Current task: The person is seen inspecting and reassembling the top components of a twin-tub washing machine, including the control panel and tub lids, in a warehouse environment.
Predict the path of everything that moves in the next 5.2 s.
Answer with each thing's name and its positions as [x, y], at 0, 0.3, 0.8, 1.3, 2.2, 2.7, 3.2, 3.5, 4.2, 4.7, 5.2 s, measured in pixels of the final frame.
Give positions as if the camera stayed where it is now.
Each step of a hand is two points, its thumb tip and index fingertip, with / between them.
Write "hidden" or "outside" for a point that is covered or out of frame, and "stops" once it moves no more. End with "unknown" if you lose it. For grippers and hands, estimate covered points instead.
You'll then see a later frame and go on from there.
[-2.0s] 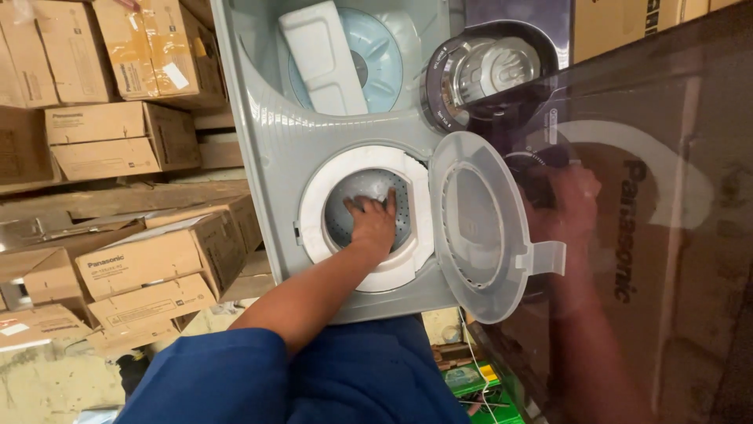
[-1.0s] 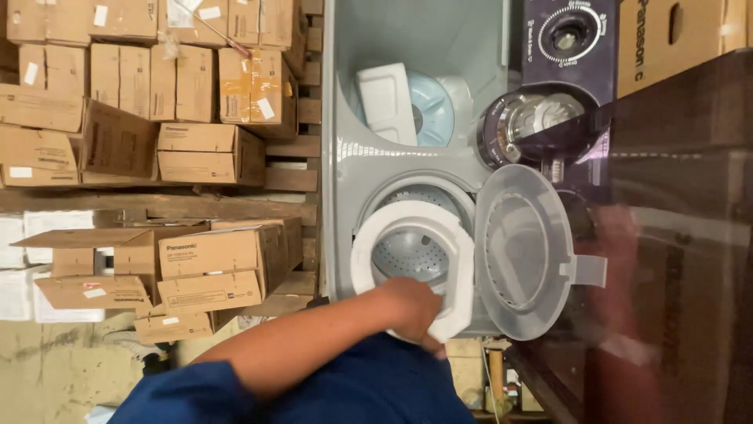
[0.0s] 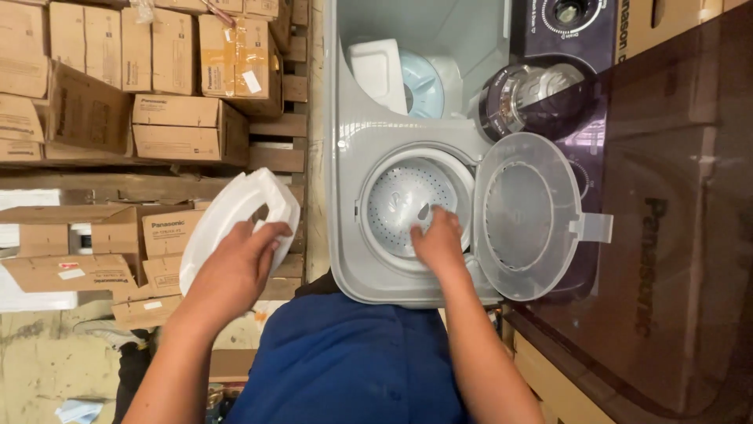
white foam ring: [240, 233] [220, 278] [258, 236] [291, 227] [298, 219] [283, 203] [203, 218] [196, 219] [253, 155] [266, 102] [264, 102]
translucent perforated spin cap: [412, 208] [412, 210] [368, 209] [396, 234] [406, 206] [440, 229] hidden hidden hidden hidden hidden
clear round inner lid: [527, 217] [527, 217] [527, 217] [527, 217] [527, 217] [534, 220] [446, 266] hidden hidden hidden hidden
dark purple spin tub lid: [647, 230] [647, 230] [647, 230] [647, 230] [647, 230] [647, 230] [636, 243] [424, 222] [424, 205] stops
left hand: [276, 249]/[291, 235] [254, 282]/[270, 274] [284, 264]/[299, 250] [330, 273]/[325, 249] [332, 279]/[342, 254] [315, 250]/[326, 222] [238, 260]/[240, 229] [226, 259]/[225, 231] [323, 172]/[310, 148] [367, 119]/[334, 101] [368, 119]/[333, 100]
right hand: [416, 228]/[435, 213] [421, 216]/[459, 211] [369, 250]/[373, 228] [405, 273]/[413, 255] [436, 223]/[439, 219] [509, 247]/[562, 229] [694, 343]/outside [331, 291]/[314, 230] [437, 230]/[431, 223] [553, 195]/[612, 187] [554, 191]/[613, 185]

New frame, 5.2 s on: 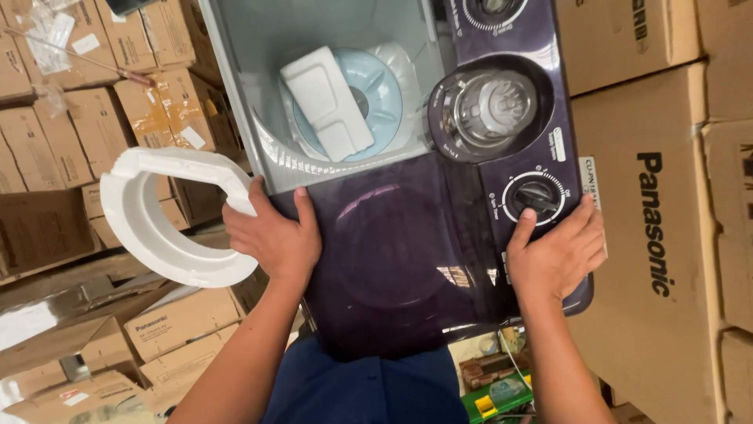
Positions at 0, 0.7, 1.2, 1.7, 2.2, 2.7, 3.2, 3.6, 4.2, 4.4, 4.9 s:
right hand: [526, 212]/[589, 198] [528, 16]/outside outside outside outside outside outside outside outside outside outside

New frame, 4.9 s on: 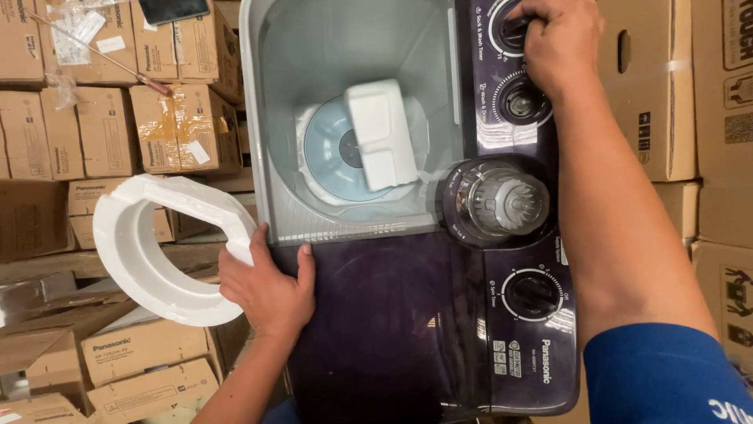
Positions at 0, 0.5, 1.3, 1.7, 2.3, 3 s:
white foam ring: [177, 250] [170, 260] [162, 277] [192, 343] [156, 413] [165, 382]
dark purple spin tub lid: [381, 326] [381, 326] [381, 326] [381, 326] [377, 376] outside
black spin timer knob: [532, 293] [532, 293] [524, 297] [531, 332] stops
left hand: [304, 248]/[261, 227] [309, 246]/[264, 230] [304, 250]/[258, 237] [205, 359]/[204, 330] outside outside/[185, 422]
right hand: [546, 29]/[512, 15] [575, 166]/[579, 146] [541, 287]/[519, 288] [323, 386]/[311, 378] outside outside/[309, 415]

